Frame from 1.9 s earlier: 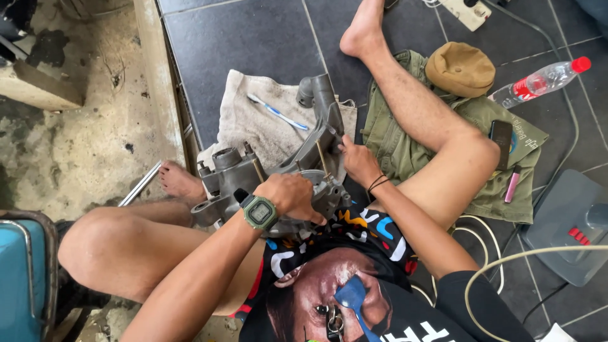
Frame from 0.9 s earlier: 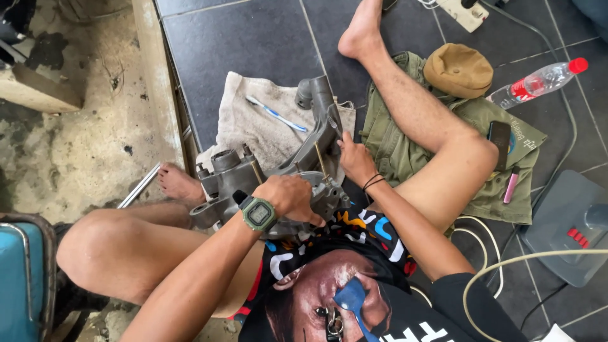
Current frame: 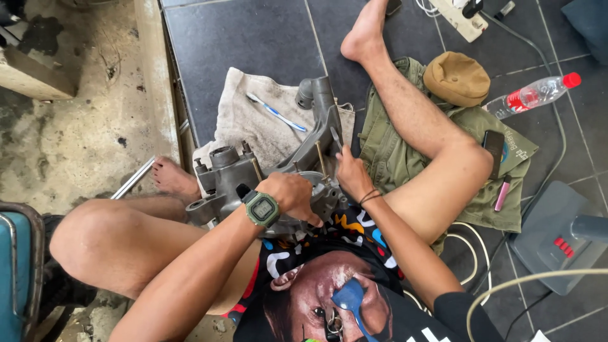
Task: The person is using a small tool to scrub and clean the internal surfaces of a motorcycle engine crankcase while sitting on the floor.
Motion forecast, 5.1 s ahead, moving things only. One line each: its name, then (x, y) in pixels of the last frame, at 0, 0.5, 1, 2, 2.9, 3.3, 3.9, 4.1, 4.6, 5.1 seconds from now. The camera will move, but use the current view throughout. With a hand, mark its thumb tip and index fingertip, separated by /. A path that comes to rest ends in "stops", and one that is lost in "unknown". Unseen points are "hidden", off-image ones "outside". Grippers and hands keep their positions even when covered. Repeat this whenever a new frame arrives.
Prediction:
small scrubbing brush: (336, 139) (336, 124) (336, 122) (322, 163) (322, 161) (319, 170) (327, 157) (330, 151) (328, 151) (333, 153)
right hand: (339, 155)/(340, 154) (335, 137)/(336, 137) (336, 136)/(338, 133) (332, 173)/(328, 166) (327, 173)/(328, 173) (322, 176)/(323, 179) (327, 162)/(328, 162) (334, 159)/(333, 161) stops

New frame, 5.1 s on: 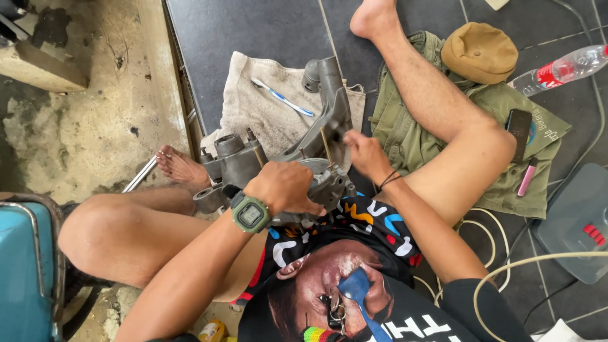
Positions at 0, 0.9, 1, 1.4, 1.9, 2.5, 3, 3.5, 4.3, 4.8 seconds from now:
small scrubbing brush: (340, 134) (332, 139) (339, 127) (335, 142) (334, 132) (309, 155) (325, 116) (309, 143) (325, 112) (314, 131)
left hand: (321, 211)/(291, 193) (327, 215)/(295, 194) (329, 215)/(297, 191) (327, 215)/(295, 195) (327, 217)/(293, 200) (313, 217)/(280, 198) (312, 209)/(283, 185) (312, 209)/(281, 181) stops
right hand: (344, 139)/(343, 141) (339, 148)/(342, 152) (345, 137)/(348, 142) (338, 151)/(339, 156) (341, 146)/(345, 149) (315, 164)/(323, 164) (330, 127)/(333, 132) (311, 150)/(320, 154) (327, 122)/(334, 129) (318, 142)/(324, 141)

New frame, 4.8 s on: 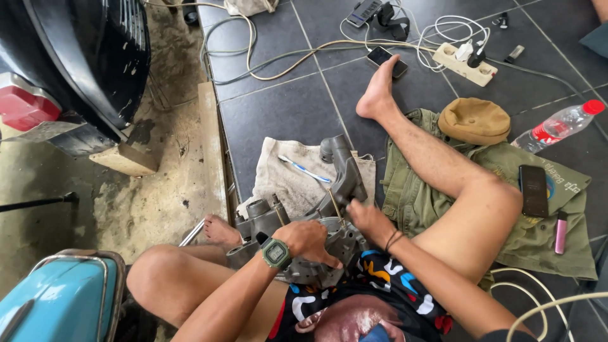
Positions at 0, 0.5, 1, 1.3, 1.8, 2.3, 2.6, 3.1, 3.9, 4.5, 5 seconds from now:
small scrubbing brush: (345, 201) (351, 193) (348, 200) (352, 193) (346, 201) (354, 189) (360, 181) (346, 208) (356, 187) (346, 206) (359, 180)
left hand: (341, 267)/(313, 244) (341, 270)/(312, 248) (340, 268)/(319, 249) (342, 271)/(312, 252) (339, 274)/(309, 259) (339, 271)/(309, 254) (341, 270)/(313, 249) (340, 268)/(313, 249) (346, 266)/(316, 246) stops
right hand: (349, 210)/(355, 210) (354, 202)/(360, 206) (353, 206)/(361, 212) (359, 201)/(365, 207) (354, 207)/(361, 215) (361, 196)/(364, 205) (367, 190)/(370, 195) (352, 216)/(360, 217) (358, 196)/(366, 201) (351, 215)/(357, 206) (363, 188)/(369, 194)

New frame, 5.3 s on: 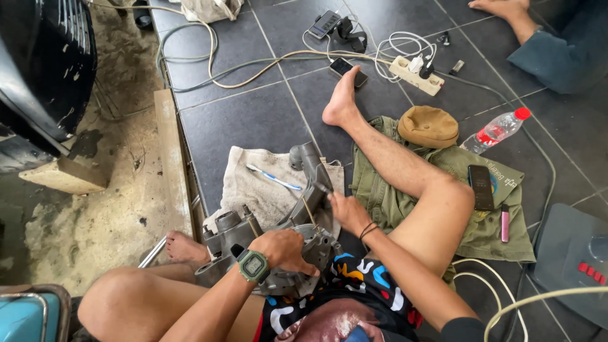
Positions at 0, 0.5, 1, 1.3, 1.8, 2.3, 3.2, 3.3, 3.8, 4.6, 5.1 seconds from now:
small scrubbing brush: (325, 189) (314, 207) (322, 191) (320, 199) (315, 209) (327, 198) (326, 196) (319, 208) (324, 189) (314, 205) (324, 183)
left hand: (320, 272)/(286, 257) (319, 274)/(289, 251) (317, 272)/(284, 263) (316, 274)/(283, 265) (280, 175)/(263, 165) (244, 73)/(238, 34) (225, 80)/(228, 42) (237, 79)/(233, 85) (300, 245)/(280, 225) (319, 276)/(302, 240) (319, 275)/(302, 239)
right hand: (329, 199)/(335, 205) (322, 215)/(326, 211) (327, 201)/(333, 204) (322, 206)/(330, 212) (321, 216)/(326, 213) (336, 207)/(339, 212) (335, 205)/(340, 209) (326, 215)/(334, 219) (327, 197)/(333, 201) (317, 213)/(323, 216) (326, 194)/(332, 200)

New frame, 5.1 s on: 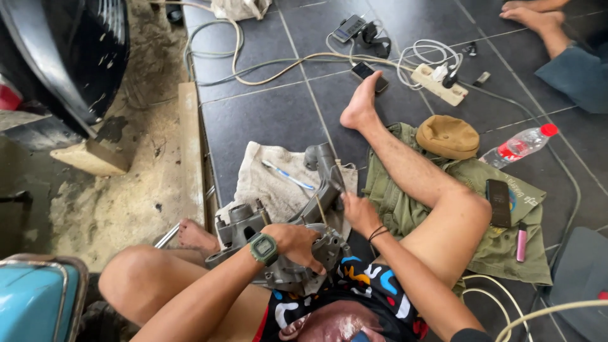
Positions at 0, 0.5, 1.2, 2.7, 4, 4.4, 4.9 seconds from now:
small scrubbing brush: (339, 186) (326, 210) (326, 210) (329, 201) (327, 209) (328, 206) (338, 190)
left hand: (329, 274)/(314, 238) (326, 275)/(312, 240) (325, 275)/(313, 239) (326, 276)/(312, 240) (324, 276)/(307, 245) stops
right hand: (340, 196)/(346, 203) (330, 216)/(335, 219) (331, 217)/(337, 218) (332, 207)/(341, 213) (331, 218)/(338, 217) (333, 213)/(340, 214) (342, 198)/(347, 203)

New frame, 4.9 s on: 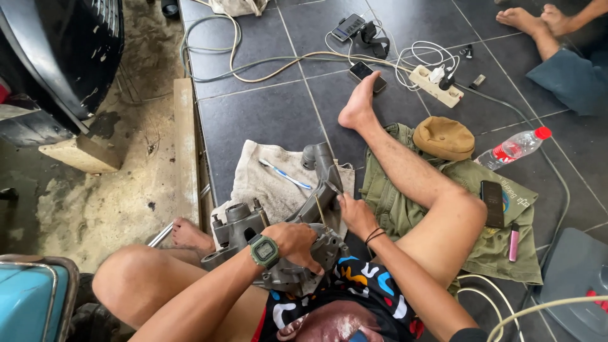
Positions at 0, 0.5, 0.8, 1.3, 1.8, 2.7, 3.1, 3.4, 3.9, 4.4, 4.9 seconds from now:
small scrubbing brush: (334, 190) (325, 211) (324, 211) (330, 196) (328, 202) (335, 199) (338, 194) (335, 199) (324, 204) (323, 207) (326, 191)
left hand: (323, 272)/(301, 248) (322, 271)/(301, 246) (323, 273)/(301, 247) (322, 273)/(301, 248) (314, 275)/(302, 259) (321, 279)/(309, 253) (322, 280)/(311, 252) (321, 281)/(310, 253) (317, 278)/(304, 252) (313, 275)/(289, 259) (314, 270)/(292, 254)
right hand: (338, 198)/(343, 203) (329, 217)/(335, 219) (329, 221)/(334, 217) (332, 204)/(336, 207) (335, 214)/(335, 214) (342, 207)/(346, 216) (343, 207)/(348, 216) (343, 207)/(347, 219) (332, 213)/(337, 217) (326, 216)/(332, 212) (330, 201)/(335, 208)

